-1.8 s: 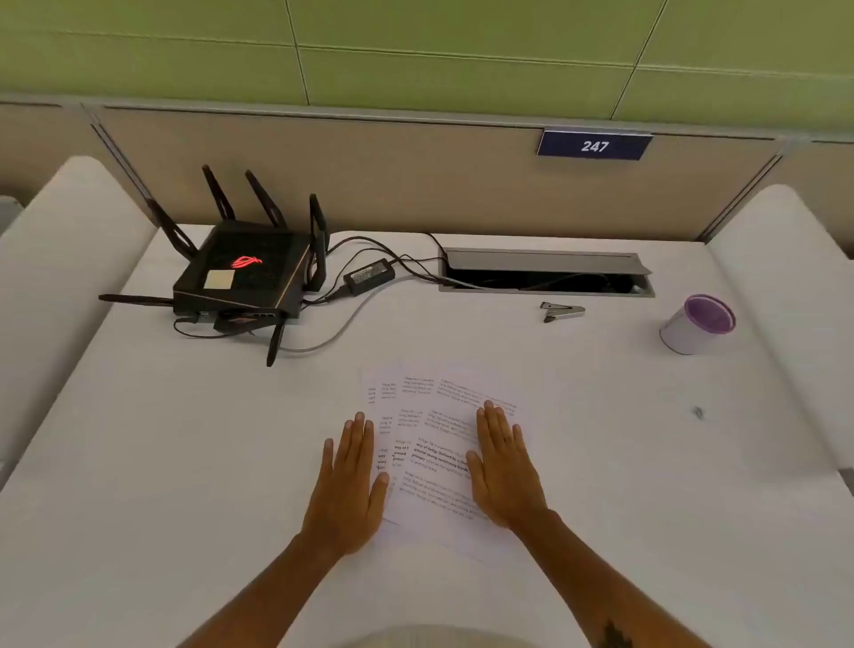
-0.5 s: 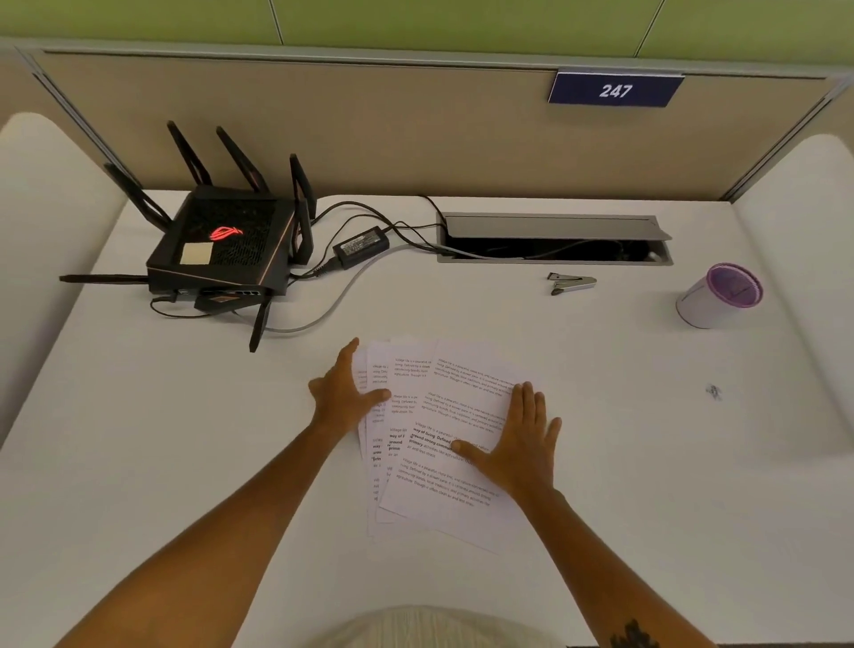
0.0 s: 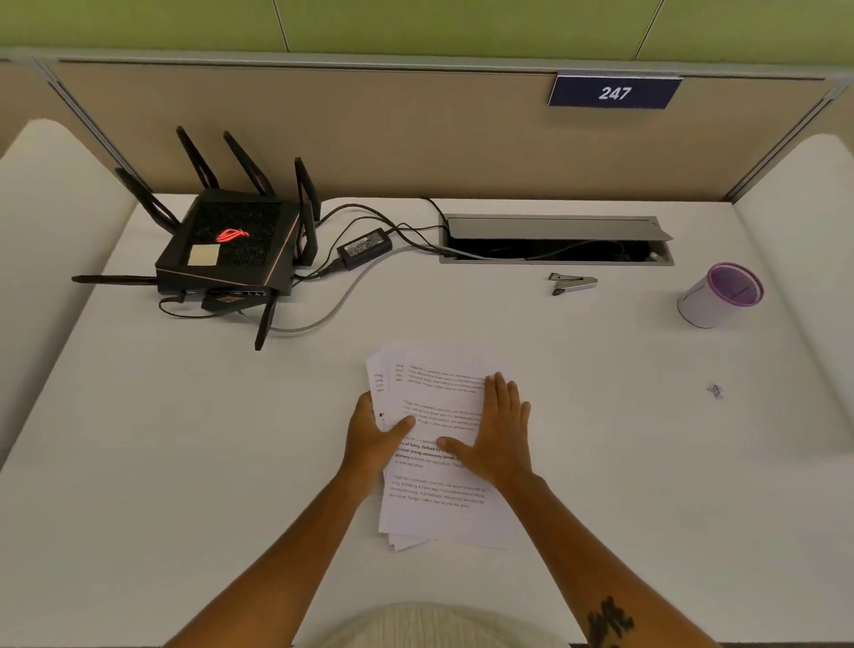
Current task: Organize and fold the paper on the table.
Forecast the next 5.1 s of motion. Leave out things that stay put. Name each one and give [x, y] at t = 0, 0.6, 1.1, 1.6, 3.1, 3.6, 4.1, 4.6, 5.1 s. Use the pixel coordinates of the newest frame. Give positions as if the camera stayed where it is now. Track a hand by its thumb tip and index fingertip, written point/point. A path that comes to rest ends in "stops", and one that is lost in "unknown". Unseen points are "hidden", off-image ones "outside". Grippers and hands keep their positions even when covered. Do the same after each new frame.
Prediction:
stack of printed paper sheets: [440, 445] [433, 421] [433, 417] [443, 370] [386, 391] [419, 447] [432, 418] [431, 424] [406, 430]
left hand: [413, 418]/[388, 396] [403, 411]/[382, 379] [392, 405]/[377, 376] [384, 359]/[358, 330] [349, 410]/[338, 390] [302, 419]/[304, 403] [359, 444]/[346, 428] [363, 443]/[350, 429] [344, 456]/[335, 443]
right hand: [435, 436]/[493, 377] [471, 409]/[487, 388] [478, 405]/[488, 384] [496, 373]/[517, 349] [472, 444]/[470, 415] [492, 444]/[495, 424] [494, 444]/[500, 423] [493, 446]/[497, 430] [494, 443]/[490, 419]

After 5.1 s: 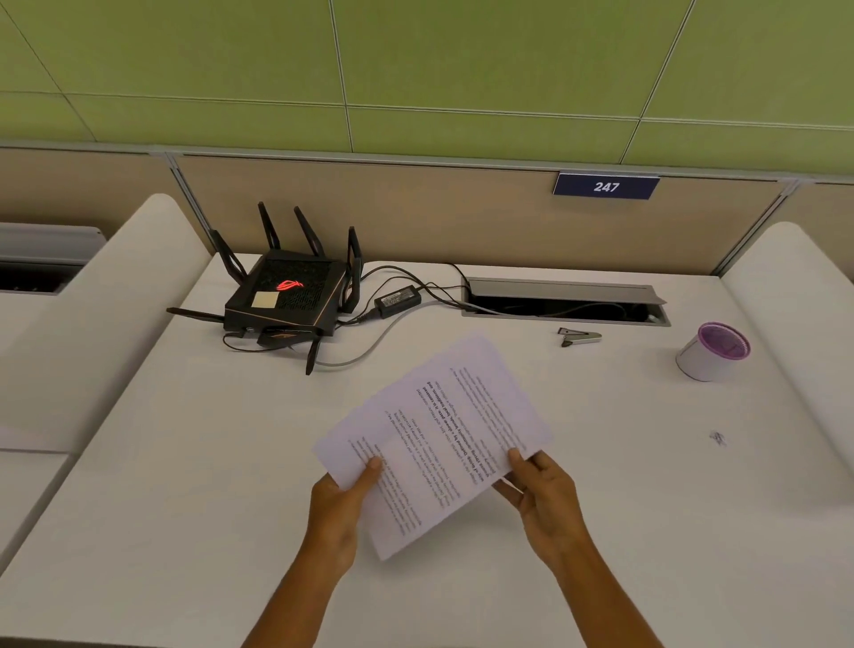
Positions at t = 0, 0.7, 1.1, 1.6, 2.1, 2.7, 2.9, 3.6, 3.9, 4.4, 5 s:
stack of printed paper sheets: [434, 444] [445, 457] [457, 429] [466, 429] [464, 432] [418, 419] [430, 445] [451, 448] [461, 445] [461, 468] [476, 507]
left hand: [380, 461]/[372, 451] [406, 431]/[400, 414] [416, 409]/[409, 395] [428, 428]/[414, 406] [428, 434]/[427, 432] [400, 443]/[390, 423] [369, 444]/[360, 428] [393, 455]/[383, 445] [397, 463]/[390, 452] [375, 461]/[334, 424] [438, 425]/[441, 410]
right hand: [511, 456]/[507, 439] [495, 445]/[490, 427] [508, 424]/[509, 418] [506, 438]/[504, 430] [496, 447]/[495, 433] [490, 456]/[491, 442] [505, 452]/[508, 442] [525, 448]/[523, 437] [528, 454]/[529, 447] [515, 425]/[511, 424] [487, 431]/[483, 424]

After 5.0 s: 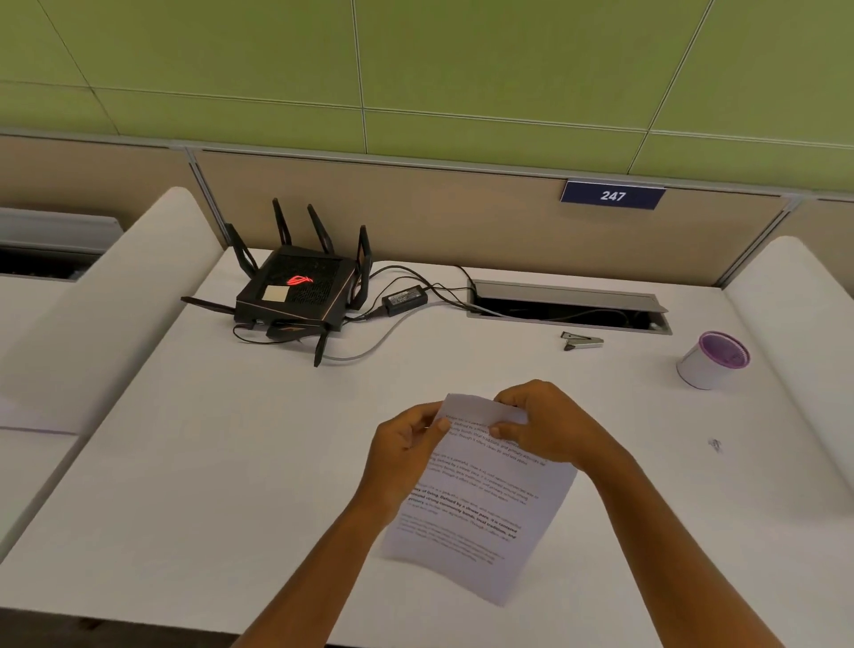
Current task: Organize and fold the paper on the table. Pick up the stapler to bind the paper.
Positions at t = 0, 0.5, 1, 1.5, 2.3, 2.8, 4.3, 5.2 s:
stack of printed paper sheets: [478, 497] [474, 493] [475, 480] [474, 468] [470, 465] [469, 468] [443, 520] [442, 514]
small silver stapler: [582, 341] [582, 341] [582, 341] [582, 341] [576, 340] [550, 337] [461, 421] [463, 420]
left hand: [443, 417]/[447, 402] [449, 417]/[459, 419] [457, 404]/[465, 405] [451, 396]/[456, 391] [442, 403]/[447, 396] [440, 405]/[443, 395] [443, 429]/[448, 425] [469, 436]/[461, 413]
right hand: [490, 424]/[487, 418] [471, 400]/[466, 394] [469, 385]/[465, 386] [517, 368]/[517, 366] [568, 352]/[567, 334] [542, 348]/[545, 330] [458, 435]/[450, 419] [461, 421]/[449, 411]

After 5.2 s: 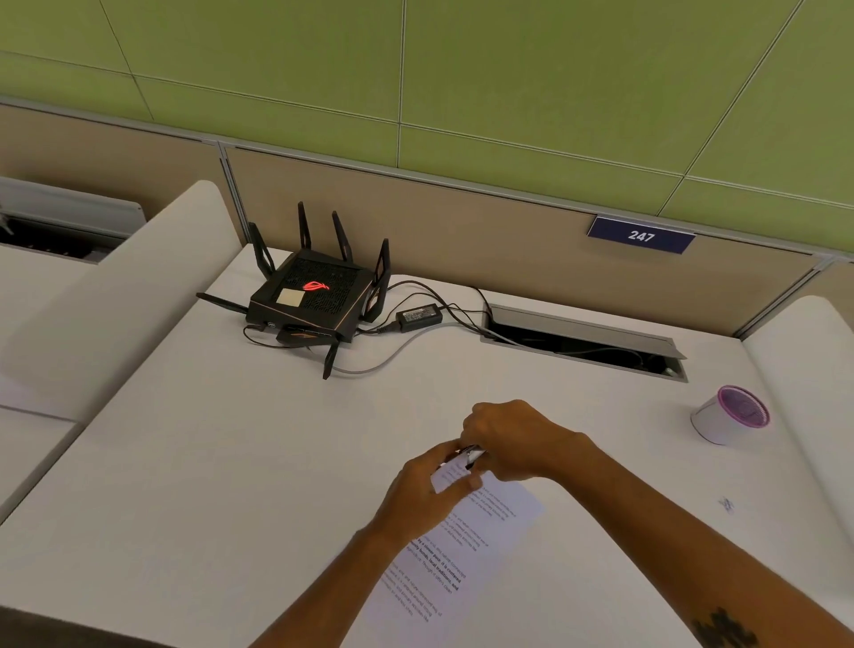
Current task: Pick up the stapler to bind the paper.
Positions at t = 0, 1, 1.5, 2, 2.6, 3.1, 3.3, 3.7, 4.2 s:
stack of printed paper sheets: [443, 554] [438, 555] [444, 534] [470, 531] [458, 451] [464, 500] [463, 503] [473, 494] [474, 418]
small silver stapler: [474, 456] [471, 453] [506, 410] [494, 463] [545, 442] [545, 439] [544, 438] [543, 427] [534, 418]
left hand: [480, 474]/[472, 447] [466, 457]/[468, 437] [444, 443]/[445, 434] [449, 428]/[458, 414] [472, 419]/[455, 363] [487, 404]/[487, 348] [482, 398]/[484, 350] [474, 395]/[447, 337] [532, 498]/[466, 404]
right hand: [471, 457]/[459, 444] [470, 455]/[461, 443] [489, 425]/[490, 392] [461, 446]/[465, 434] [506, 424]/[496, 427] [504, 421]/[493, 423] [500, 421]/[491, 423] [505, 410]/[496, 415] [501, 399]/[493, 408]

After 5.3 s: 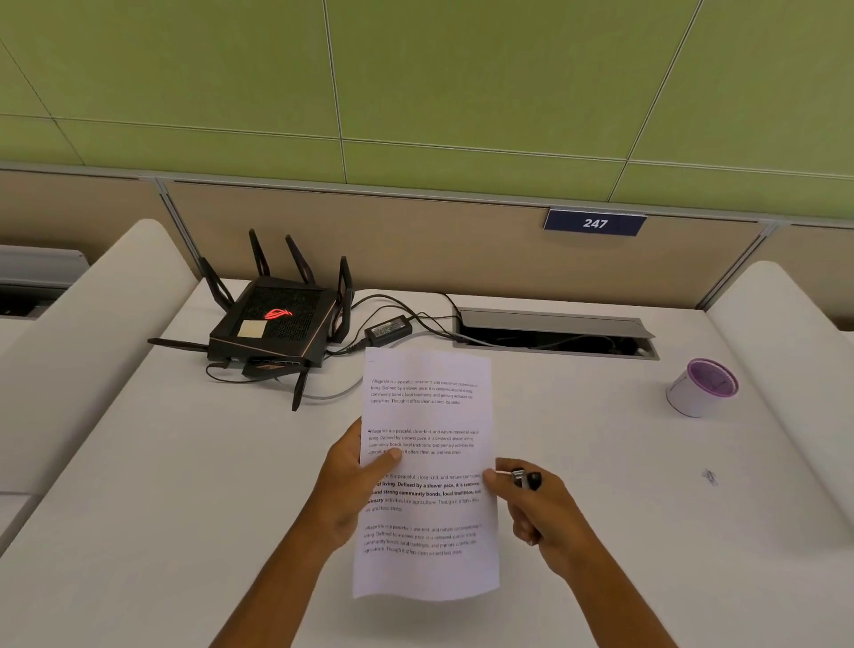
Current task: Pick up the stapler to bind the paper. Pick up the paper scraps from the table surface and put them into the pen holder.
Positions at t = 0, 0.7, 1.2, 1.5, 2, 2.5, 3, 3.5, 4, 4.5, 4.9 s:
stack of printed paper sheets: [427, 472] [440, 436] [433, 416] stops
small silver stapler: [524, 478] [511, 435] [494, 414] [487, 412] [488, 411] [544, 406] [571, 376] [573, 367] [578, 373] stops
left hand: [397, 450]/[396, 422] [408, 431]/[396, 399] [403, 409]/[398, 388] [402, 408]/[397, 389] [399, 410]/[379, 383] [425, 467]/[406, 430] [448, 492]/[417, 460] [458, 509]/[424, 474] [478, 498]/[441, 459] [558, 499]/[528, 452] [623, 510]/[591, 462]
right hand: [490, 472]/[491, 462] [486, 432]/[490, 430] [472, 414]/[481, 414] [469, 413]/[480, 411] [476, 417]/[482, 408] [547, 419]/[544, 396] [580, 390]/[568, 369] [576, 378]/[569, 363] [580, 393]/[593, 361] [660, 458]/[678, 430] [732, 500]/[761, 478]

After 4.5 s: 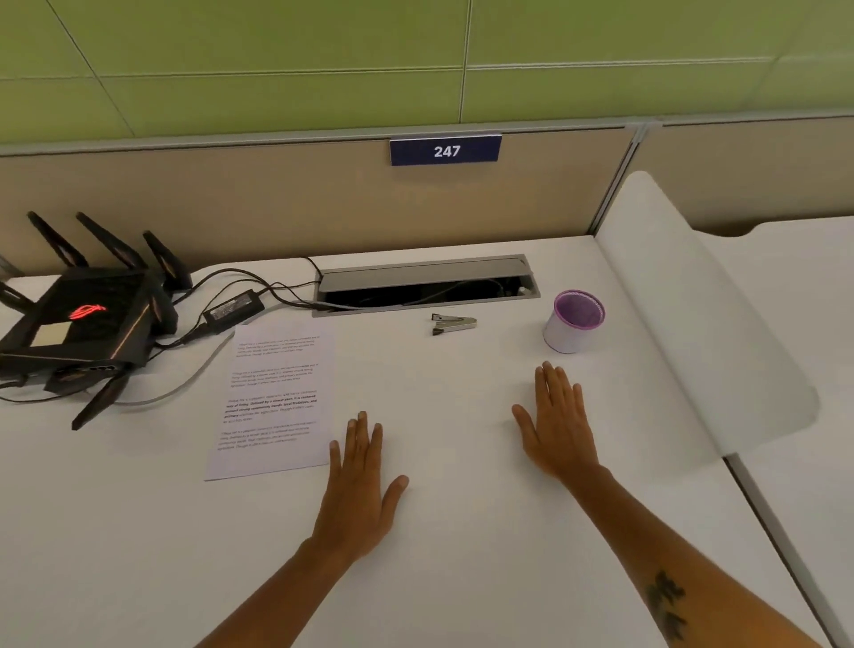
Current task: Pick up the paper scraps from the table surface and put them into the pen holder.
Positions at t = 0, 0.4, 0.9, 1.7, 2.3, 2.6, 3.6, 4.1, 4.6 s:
small bunch of paper scraps: [577, 414] [577, 414] [577, 414] [574, 415] [571, 415] [570, 415] [598, 309] [584, 306] hidden
left hand: [399, 474]/[374, 426] [477, 470]/[453, 421] stops
right hand: [518, 406]/[541, 372] [594, 437]/[627, 409] [563, 438]/[590, 403] [566, 430]/[568, 397] [600, 431]/[579, 428] [598, 441]/[580, 434] [599, 310]/[599, 309] [593, 307]/[588, 302] [595, 357]/[601, 354]

